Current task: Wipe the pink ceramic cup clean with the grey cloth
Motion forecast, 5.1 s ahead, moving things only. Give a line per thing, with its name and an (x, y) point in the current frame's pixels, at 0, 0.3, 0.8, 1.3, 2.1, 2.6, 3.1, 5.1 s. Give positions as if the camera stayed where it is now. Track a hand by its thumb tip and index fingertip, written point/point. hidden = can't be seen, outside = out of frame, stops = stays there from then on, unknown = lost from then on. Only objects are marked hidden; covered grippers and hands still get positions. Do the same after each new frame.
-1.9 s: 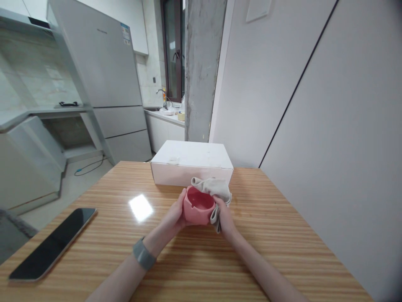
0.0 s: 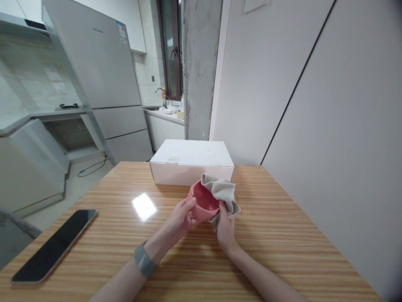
pink ceramic cup: (203, 202) (204, 218) (201, 205) (201, 204) (205, 203) (198, 196) (193, 191) (208, 199)
grey cloth: (223, 194) (215, 192) (223, 192) (219, 219) (223, 186) (207, 215) (206, 217) (269, 261)
left hand: (197, 198)/(204, 195) (194, 197)/(203, 203) (200, 208)/(191, 183) (208, 227)/(191, 180) (208, 218)/(199, 190) (194, 201)/(193, 185) (205, 207)/(177, 177) (207, 199)/(197, 186)
right hand: (220, 197)/(216, 195) (219, 191)/(215, 189) (222, 193)/(216, 191) (214, 192)/(202, 193) (223, 188)/(213, 186) (210, 193)/(200, 192) (210, 193)/(200, 192) (272, 232)/(266, 229)

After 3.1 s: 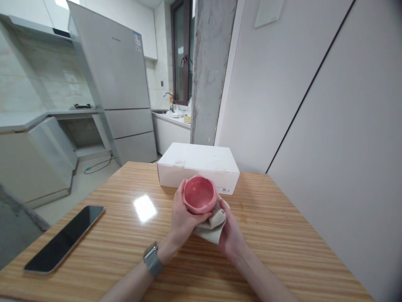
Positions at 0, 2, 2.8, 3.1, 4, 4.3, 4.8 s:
pink ceramic cup: (200, 195) (214, 204) (268, 212) (266, 211) stops
grey cloth: (213, 222) (274, 271) (303, 275) stops
left hand: (211, 212)/(184, 180) (213, 204)/(203, 191) (282, 229)/(260, 197) (278, 228)/(257, 193) (194, 265)/(197, 272) (194, 266)/(197, 274) (196, 262)/(198, 271)
right hand: (216, 199)/(207, 197) (279, 244)/(272, 240) (314, 260)/(304, 234) (315, 250)/(308, 232) (210, 259)/(209, 270) (211, 262)/(209, 274) (213, 265)/(209, 276)

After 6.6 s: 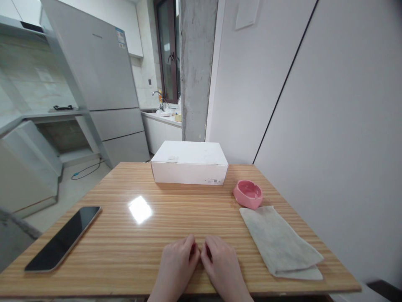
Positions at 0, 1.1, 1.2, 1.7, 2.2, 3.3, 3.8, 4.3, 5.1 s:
pink ceramic cup: (248, 194) (251, 195) (251, 194) (177, 193) (146, 190) stops
grey cloth: (280, 242) (280, 242) (280, 242) (280, 242) (280, 242) hidden (230, 251) (136, 249) (120, 244)
left hand: (192, 246)/(194, 252) (262, 205)/(246, 180) (261, 203)/(245, 180) (184, 196)/(170, 179) (153, 191)/(138, 181) (206, 248)/(206, 237) (206, 252)/(214, 249) (116, 245)/(121, 237) (189, 241)/(190, 249)
right hand: (207, 247)/(205, 256) (207, 260)/(207, 268) (208, 260)/(207, 268) (210, 256)/(208, 267) (215, 252)/(216, 268) unknown

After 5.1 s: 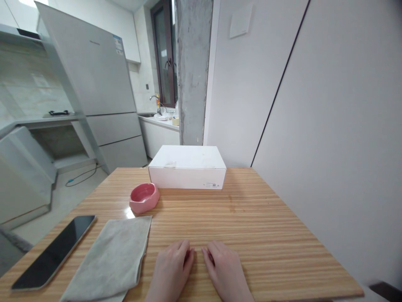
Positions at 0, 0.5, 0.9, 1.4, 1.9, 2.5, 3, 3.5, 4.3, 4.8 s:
pink ceramic cup: (144, 198) (144, 198) (144, 198) (144, 198) (144, 198) (144, 198) (144, 198) (147, 197) (193, 197) (191, 198)
left hand: (189, 249)/(189, 258) (188, 249)/(189, 258) (188, 249)/(188, 259) (189, 249)/(189, 257) (188, 251)/(189, 257) (188, 251)/(190, 257) (159, 206)/(155, 192) (155, 201)/(145, 188) (200, 206)/(192, 184) outside/(132, 253)

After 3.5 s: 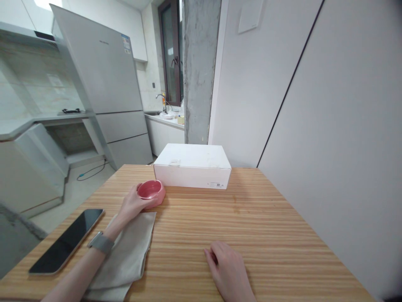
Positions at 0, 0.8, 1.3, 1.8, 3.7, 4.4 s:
pink ceramic cup: (151, 194) (196, 196) (195, 197) (195, 197) (195, 204) (197, 207)
grey cloth: (123, 256) (123, 256) (119, 251) (172, 238) (203, 194) (206, 198)
left hand: (159, 198)/(150, 185) (204, 205)/(196, 183) outside/(137, 248) (172, 246)/(175, 225) (196, 201)/(195, 194) (195, 201)/(202, 198)
right hand: (209, 250)/(211, 261) (210, 248)/(212, 261) (209, 247)/(211, 261) (217, 247)/(193, 254) (203, 219)/(197, 213) (208, 223)/(202, 216)

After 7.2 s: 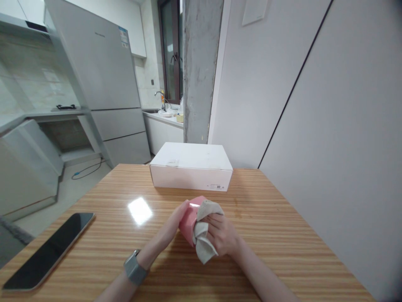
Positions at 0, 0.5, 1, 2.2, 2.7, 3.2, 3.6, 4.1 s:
pink ceramic cup: (190, 220) (204, 208) hidden (206, 209) (202, 211) (193, 218) (189, 205) (195, 213)
grey cloth: (206, 230) (222, 211) (205, 233) (224, 213) (219, 219) (206, 228) (229, 189) (210, 199)
left hand: (193, 201)/(198, 197) (198, 213)/(205, 201) unknown
right hand: (204, 239)/(197, 235) (211, 227)/(205, 221) (202, 241)/(197, 240) (214, 225)/(207, 216) (210, 231)/(206, 227) (202, 239)/(194, 232) (232, 192)/(224, 185) (211, 196)/(203, 193)

